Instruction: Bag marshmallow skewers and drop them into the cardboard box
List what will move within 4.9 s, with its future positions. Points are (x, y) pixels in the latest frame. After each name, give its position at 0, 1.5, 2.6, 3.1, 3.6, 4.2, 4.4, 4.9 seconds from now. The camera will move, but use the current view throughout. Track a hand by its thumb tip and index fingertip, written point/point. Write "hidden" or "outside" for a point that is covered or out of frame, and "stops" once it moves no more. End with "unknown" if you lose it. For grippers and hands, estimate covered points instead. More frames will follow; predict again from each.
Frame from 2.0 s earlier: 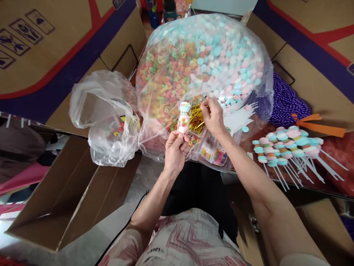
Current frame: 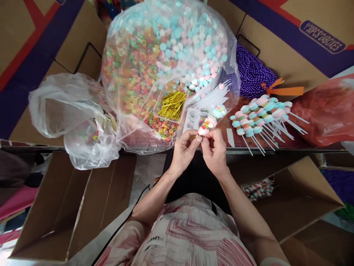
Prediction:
bagged marshmallow skewer: (211, 122) (227, 140) hidden hidden hidden hidden hidden hidden
clear printed candy wrapper: hidden hidden (197, 126) (207, 139) (215, 142) (216, 140) (217, 138) (208, 128)
gold twist tie: (201, 136) (225, 148) hidden hidden hidden hidden hidden hidden
left hand: (205, 137)/(202, 136) (223, 138)/(219, 150) (201, 120)/(199, 123) (218, 133)/(211, 134) (221, 134)/(213, 138) (218, 132)/(211, 135) (218, 130)/(209, 133) (198, 120)/(198, 127)
right hand: (202, 137)/(206, 141) (232, 148)/(227, 151) (233, 155)/(230, 154) (215, 138)/(214, 144) (225, 140)/(224, 153) (234, 138)/(230, 153) (235, 136)/(232, 150) (251, 134)/(249, 135)

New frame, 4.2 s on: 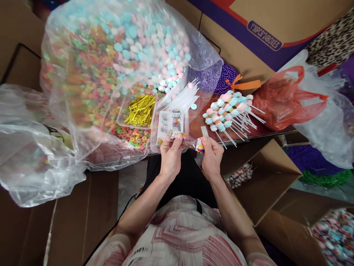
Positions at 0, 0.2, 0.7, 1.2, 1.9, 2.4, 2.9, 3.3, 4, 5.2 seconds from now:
pastel marshmallow skewer: (209, 121) (209, 121) (209, 121) (207, 132) (192, 139) (191, 140) (186, 139) (186, 139) (181, 138) (176, 134)
clear printed candy wrapper: (187, 141) (188, 139) (180, 129) (176, 125) (175, 133) (173, 133) (172, 131) (173, 128) stops
left hand: (185, 133)/(181, 137) (185, 132)/(179, 135) (168, 122)/(170, 129) (165, 120)/(167, 127) (172, 124)/(167, 124) (169, 124)/(166, 124) (172, 124)/(175, 130) (175, 125)/(177, 128) stops
right hand: (204, 136)/(204, 151) (205, 134)/(205, 148) (222, 128)/(222, 129) (221, 142)/(217, 145) (208, 147)/(206, 153) (205, 147)/(204, 153) (198, 149)/(197, 154) (196, 147)/(196, 156) (191, 147)/(192, 154) (189, 145)/(189, 151)

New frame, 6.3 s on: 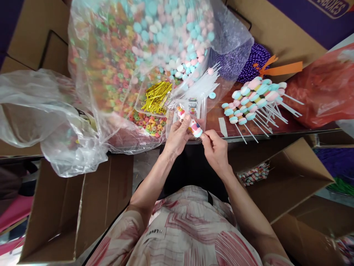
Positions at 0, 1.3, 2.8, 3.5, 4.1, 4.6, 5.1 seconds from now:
pastel marshmallow skewer: (190, 123) (187, 121) (187, 115) (187, 110) (187, 108) (183, 112) (184, 112)
clear printed candy wrapper: (186, 118) (183, 116) (185, 112) (187, 108) (187, 108) (183, 112) (184, 112)
left hand: (192, 112)/(195, 119) (189, 112)/(195, 122) (199, 120)/(200, 122) (197, 125)/(197, 123) (187, 122)/(187, 124) (186, 127)/(184, 129) (182, 121)/(184, 126)
right hand: (203, 134)/(201, 140) (196, 135)/(199, 146) (192, 127)/(195, 142) (194, 139)/(194, 151) (193, 137)/(191, 147) (191, 136)/(190, 147) (192, 133)/(191, 145)

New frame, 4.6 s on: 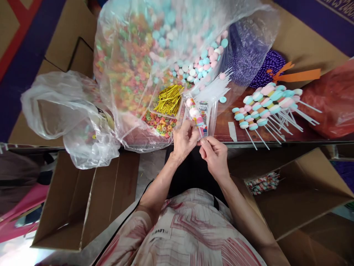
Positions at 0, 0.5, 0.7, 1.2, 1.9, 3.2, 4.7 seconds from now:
pastel marshmallow skewer: (195, 115) (196, 115) (189, 110) (183, 112) (134, 106) (199, 110) (215, 114)
clear printed candy wrapper: (195, 115) (196, 115) (189, 110) (183, 112) (134, 106) (199, 110) (216, 113)
gold twist tie: hidden hidden hidden hidden (163, 106) (197, 129) (208, 131)
left hand: (196, 130)/(195, 132) (194, 124)/(194, 129) (199, 119)/(201, 122) (199, 125)/(203, 129) (145, 117)/(150, 127) (197, 130)/(190, 128) (212, 131)/(205, 134)
right hand: (201, 138)/(200, 149) (202, 136)/(201, 147) (199, 140)/(197, 148) (197, 137)/(196, 144) (165, 105)/(161, 105) (199, 126)/(199, 131) (212, 135)/(204, 134)

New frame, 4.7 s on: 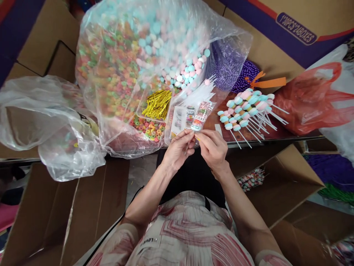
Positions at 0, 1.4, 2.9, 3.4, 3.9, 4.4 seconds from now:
pastel marshmallow skewer: (201, 117) (274, 168) hidden hidden hidden hidden
clear printed candy wrapper: (201, 115) (275, 167) hidden hidden hidden hidden
clear printed candy wrapper: hidden hidden (191, 138) (196, 137) (198, 133) (192, 131)
gold twist tie: (195, 133) (263, 173) hidden hidden hidden hidden
left hand: (198, 132)/(192, 135) (200, 132)/(202, 130) (195, 131)/(194, 140) (194, 130)/(189, 134) (193, 122)/(190, 130) (184, 121)/(183, 126)
right hand: (199, 136)/(192, 136) (260, 173)/(254, 172) (202, 134)/(199, 145) (207, 134)/(206, 141) (219, 129)/(215, 139) (233, 126)/(230, 127)

